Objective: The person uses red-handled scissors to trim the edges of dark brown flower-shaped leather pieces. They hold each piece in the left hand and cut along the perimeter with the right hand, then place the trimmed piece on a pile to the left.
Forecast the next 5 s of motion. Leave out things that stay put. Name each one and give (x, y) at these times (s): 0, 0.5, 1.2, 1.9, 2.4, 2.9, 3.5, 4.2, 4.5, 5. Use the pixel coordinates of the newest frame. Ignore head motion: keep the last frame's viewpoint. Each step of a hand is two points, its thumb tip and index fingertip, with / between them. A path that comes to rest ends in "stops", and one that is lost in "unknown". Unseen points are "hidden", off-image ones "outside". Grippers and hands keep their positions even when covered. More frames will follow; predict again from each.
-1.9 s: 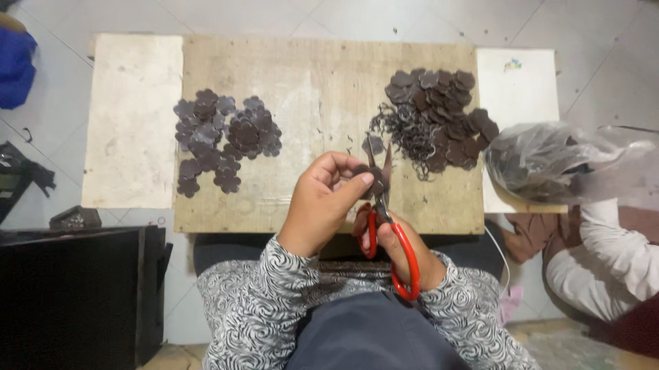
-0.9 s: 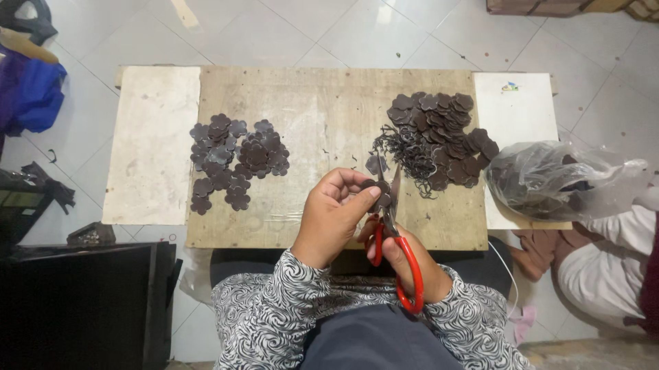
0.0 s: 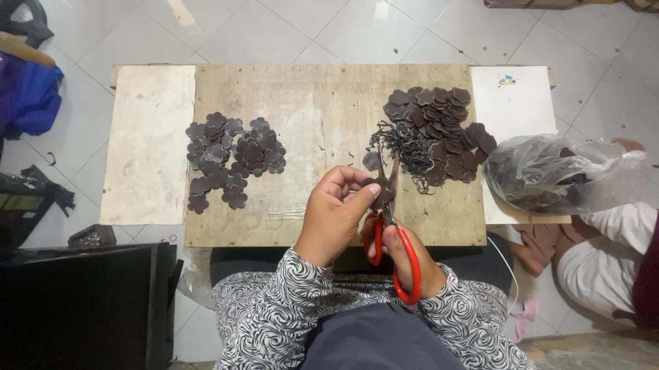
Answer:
red-handled scissors: (388, 219) (388, 219) (390, 217) (385, 214) (387, 215) (384, 212) (384, 194) (378, 173) stops
dark brown leather flower piece: (378, 192) (378, 192) (379, 191) (373, 188) (375, 188) (372, 189) (371, 165) (367, 146) stops
left hand: (373, 188)/(369, 184) (374, 188)/(369, 183) (375, 185)/(371, 181) (369, 183)/(364, 180) (370, 184)/(365, 179) (370, 186)/(366, 178) (368, 163)/(365, 157) (367, 143)/(361, 138) stops
right hand: (393, 226)/(365, 235) (389, 229)/(367, 232) (393, 224)/(370, 232) (385, 221)/(368, 234) (389, 219)/(368, 235) (381, 221)/(369, 229) (378, 201)/(370, 216) (376, 174)/(360, 197) stops

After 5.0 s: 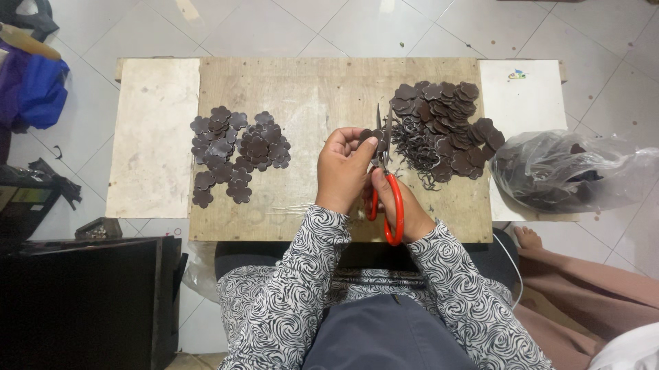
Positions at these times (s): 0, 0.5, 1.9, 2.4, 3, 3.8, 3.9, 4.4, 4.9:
dark brown leather flower piece: (373, 143) (374, 141) (372, 145) (373, 145) (371, 149) (371, 152) (370, 153) (371, 152) (371, 130)
left hand: (373, 140)/(368, 135) (374, 139)/(368, 135) (372, 143)/(367, 136) (371, 143)/(367, 138) (369, 149)/(366, 141) (368, 152)/(365, 145) (368, 152)/(365, 145) (369, 153)/(367, 145) (369, 129)/(365, 121)
right hand: (381, 169)/(364, 193) (381, 169)/(366, 194) (380, 172)/(364, 196) (379, 172)/(363, 194) (377, 176)/(362, 198) (374, 178)/(362, 204) (374, 179)/(363, 204) (376, 179)/(363, 205) (375, 157)/(364, 181)

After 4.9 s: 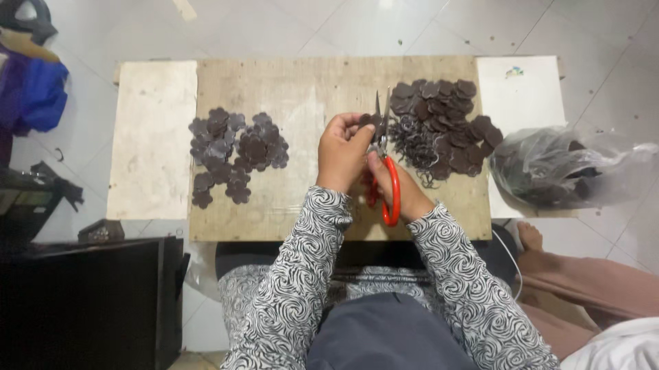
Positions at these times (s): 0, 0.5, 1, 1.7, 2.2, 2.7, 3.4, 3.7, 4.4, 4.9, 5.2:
red-handled scissors: (381, 155) (378, 169) (377, 171) (378, 177) (379, 177) (379, 171) (393, 194) (396, 193) stops
dark brown leather flower piece: (371, 127) (367, 141) (366, 143) (364, 145) (363, 142) (363, 139) (376, 157) (378, 157) stops
left hand: (369, 126)/(364, 119) (365, 140)/(361, 134) (365, 142)/(360, 135) (362, 143)/(358, 137) (361, 141)/(358, 133) (363, 137)/(358, 130) (375, 156)/(372, 148) (376, 156)/(372, 147) stops
right hand: (375, 154)/(364, 179) (370, 170)/(356, 190) (370, 172)/(355, 189) (370, 180)/(359, 198) (376, 181)/(362, 198) (377, 174)/(364, 197) (385, 204)/(367, 203) (394, 198)/(370, 206) (399, 196)/(371, 207) (398, 197)/(377, 210) (399, 193)/(375, 210)

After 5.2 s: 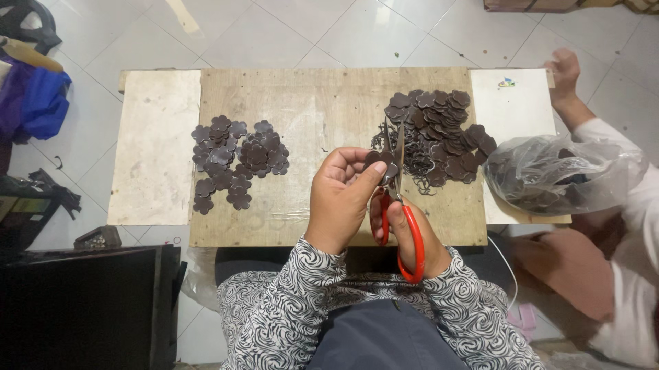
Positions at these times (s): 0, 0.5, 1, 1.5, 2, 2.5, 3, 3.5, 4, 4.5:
dark brown leather flower piece: (380, 165) (378, 165) (372, 162) (376, 159) (374, 163) (375, 164) (373, 165) (364, 163) stops
left hand: (379, 166)/(374, 157) (375, 165)/(371, 156) (369, 163)/(356, 155) (370, 163)/(369, 151) (366, 167)/(367, 156) (367, 168)/(367, 156) (364, 167)/(366, 155) (362, 166)/(355, 144) (365, 164)/(368, 166) (364, 161)/(367, 167)
right hand: (398, 202)/(373, 219) (398, 203)/(377, 220) (393, 206)/(378, 222) (393, 204)/(379, 223) (391, 205)/(373, 219) stops

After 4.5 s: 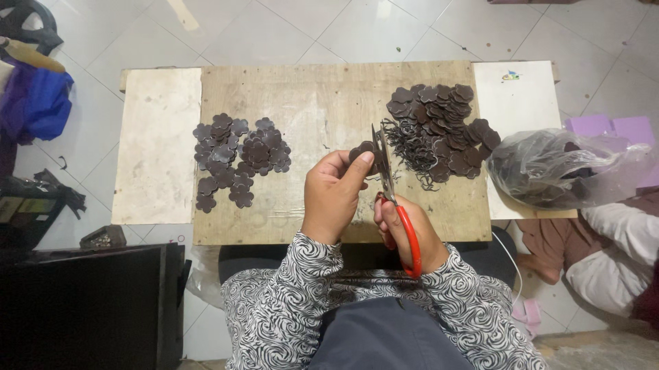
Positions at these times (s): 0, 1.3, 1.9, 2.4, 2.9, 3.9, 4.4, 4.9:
left hand: (366, 157)/(369, 163) (365, 157)/(365, 153) (368, 161)/(368, 156) (361, 157)/(358, 147) (366, 160)/(361, 148) (373, 164)/(375, 173) (368, 163)/(372, 171) (366, 161)/(371, 165)

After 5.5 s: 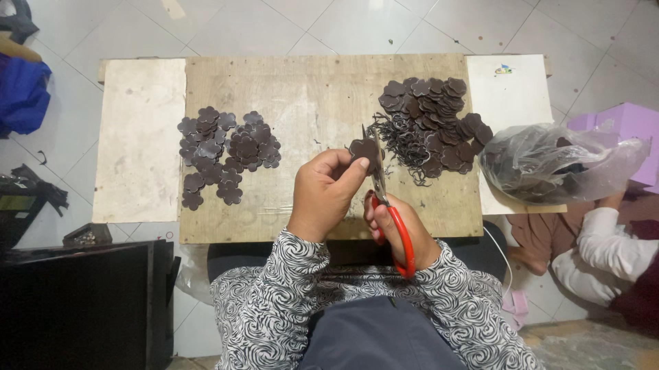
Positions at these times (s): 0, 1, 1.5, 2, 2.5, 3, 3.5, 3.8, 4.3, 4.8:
dark brown leather flower piece: (366, 154) (364, 160) (367, 164) (367, 165) (373, 167) (373, 168) (376, 171) (373, 171) (365, 168) (366, 163)
left hand: (363, 163)/(361, 170) (361, 162)/(363, 159) (364, 165)/(367, 163) (367, 167)/(369, 165) (372, 168)/(376, 166) (371, 168)/(371, 166) (375, 169)/(374, 171) (371, 167)/(370, 167) (365, 164)/(365, 164) (363, 158)/(364, 157)
right hand: (381, 205)/(370, 220) (382, 210)/(369, 221) (387, 213)/(367, 222) (391, 211)/(370, 222) (395, 214)/(366, 223) (392, 212)/(368, 220) (387, 203)/(367, 207) stops

